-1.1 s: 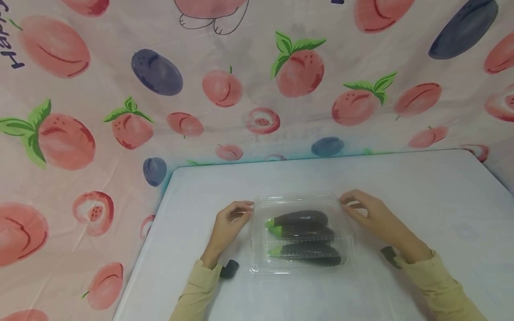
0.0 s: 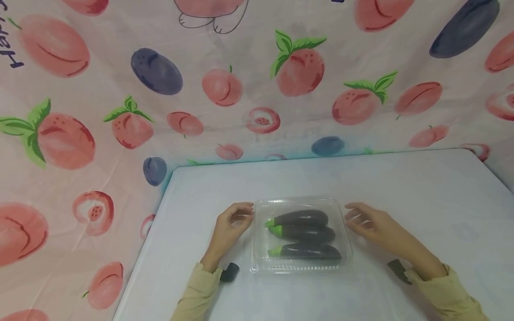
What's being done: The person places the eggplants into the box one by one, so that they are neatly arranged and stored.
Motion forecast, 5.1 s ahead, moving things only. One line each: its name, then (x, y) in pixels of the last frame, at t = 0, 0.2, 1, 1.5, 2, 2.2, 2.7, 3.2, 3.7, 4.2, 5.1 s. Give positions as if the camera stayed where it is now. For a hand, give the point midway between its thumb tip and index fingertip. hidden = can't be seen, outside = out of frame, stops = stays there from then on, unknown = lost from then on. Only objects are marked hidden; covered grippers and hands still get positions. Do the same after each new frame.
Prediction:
left hand: (253, 214) (254, 213) (254, 211) (253, 214) (252, 224) (252, 228) (251, 238) (252, 247) (254, 250) stops
right hand: (345, 216) (345, 217) (344, 219) (345, 218) (345, 218) (345, 218) (345, 217) (344, 217) (347, 219) (349, 231) (348, 237)

